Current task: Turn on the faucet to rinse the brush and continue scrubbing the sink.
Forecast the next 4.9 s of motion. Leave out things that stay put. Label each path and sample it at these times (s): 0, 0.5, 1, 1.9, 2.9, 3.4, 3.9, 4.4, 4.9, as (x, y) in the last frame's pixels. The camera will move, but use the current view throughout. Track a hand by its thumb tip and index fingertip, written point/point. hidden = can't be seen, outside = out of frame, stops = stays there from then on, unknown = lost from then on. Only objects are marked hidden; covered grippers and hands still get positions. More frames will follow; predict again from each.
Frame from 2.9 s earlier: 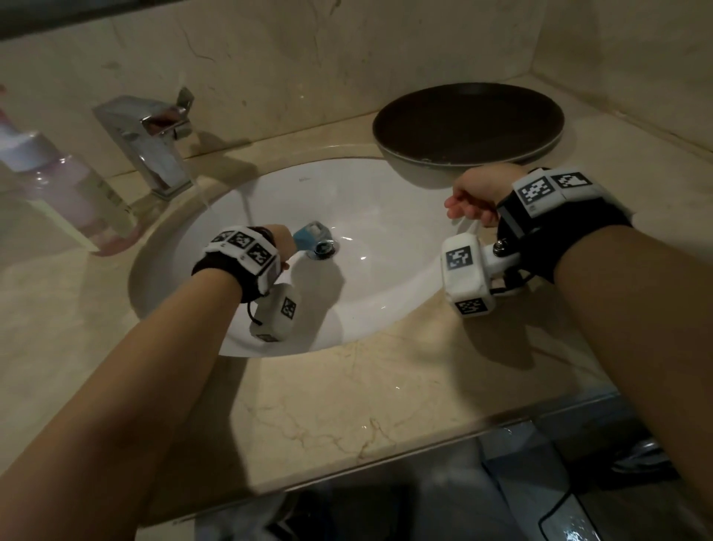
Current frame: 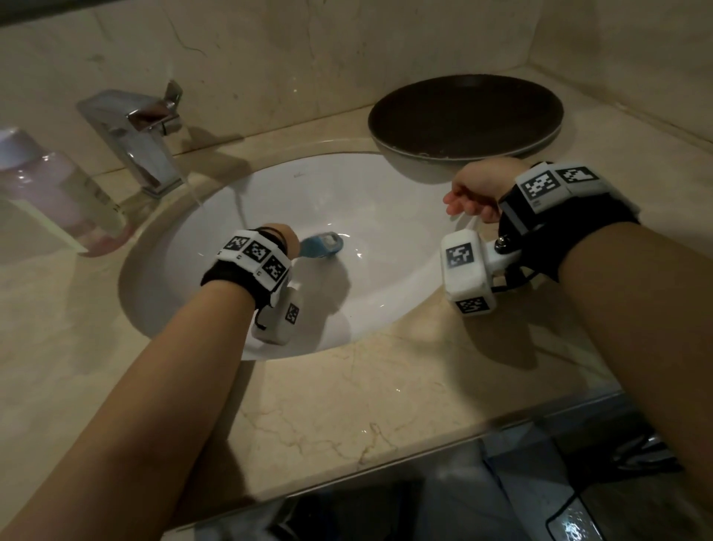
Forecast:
blue scrub brush: (305, 247) (279, 250) (350, 243) (365, 232) (313, 209) (372, 223) (320, 275) (306, 297) (348, 293)
left hand: (292, 258)/(285, 263) (262, 250)/(259, 258) (333, 244)/(330, 261) (340, 236)/(335, 243) (289, 204)/(288, 207) (346, 219)/(343, 237) (293, 261)/(288, 269) (279, 276)/(281, 282) (317, 278)/(308, 285)

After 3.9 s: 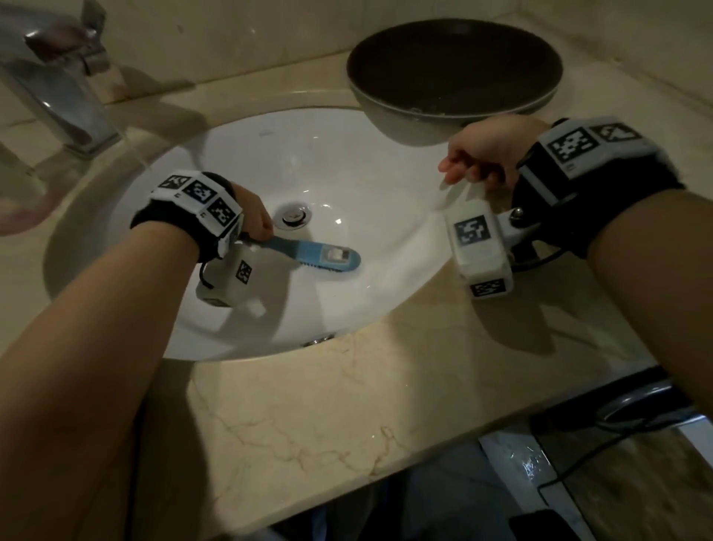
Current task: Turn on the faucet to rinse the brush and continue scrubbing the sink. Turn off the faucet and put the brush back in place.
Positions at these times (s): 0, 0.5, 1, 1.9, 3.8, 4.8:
blue scrub brush: (296, 250) (282, 275) (330, 269) (330, 230) (196, 219) (99, 174)
left hand: (265, 234)/(260, 244) (250, 252)/(252, 258) (295, 253)/(285, 262) (310, 251)/(305, 250) (187, 215)/(185, 227) (89, 200)/(82, 213)
right hand: (455, 156)/(445, 172) (453, 157)/(443, 172) (454, 156)/(444, 171) (454, 156)/(444, 171) (442, 156)/(435, 169) (276, 182)/(258, 202)

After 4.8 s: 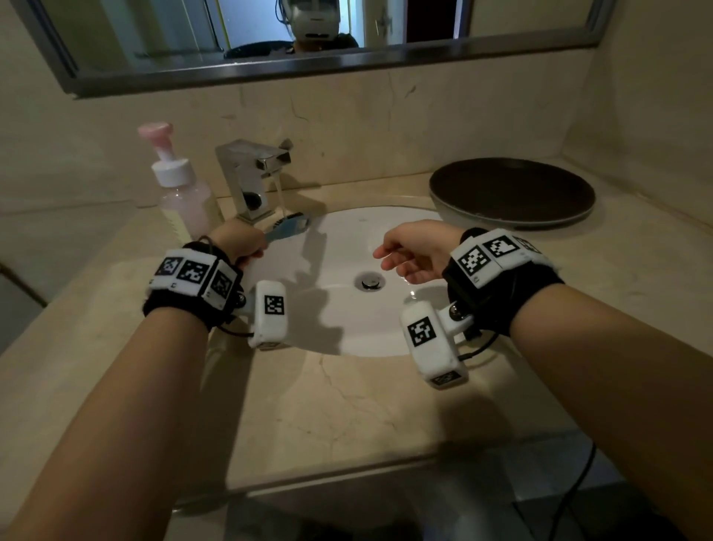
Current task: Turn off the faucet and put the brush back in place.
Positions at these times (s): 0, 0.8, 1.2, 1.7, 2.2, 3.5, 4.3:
blue scrub brush: (275, 232) (271, 253) (273, 254) (272, 255) (270, 249) (475, 167) (502, 184)
left hand: (262, 247)/(261, 253) (266, 260)/(267, 262) (264, 258)/(266, 261) (261, 256)/(263, 260) (259, 253)/(256, 259) (478, 177)/(451, 165) (501, 191)/(485, 187)
right hand: (388, 248)/(378, 258) (302, 163)/(302, 172) (297, 155)/(281, 146) (302, 168)/(278, 151) (296, 159)/(293, 158) (482, 166)/(485, 174) (510, 184)/(510, 193)

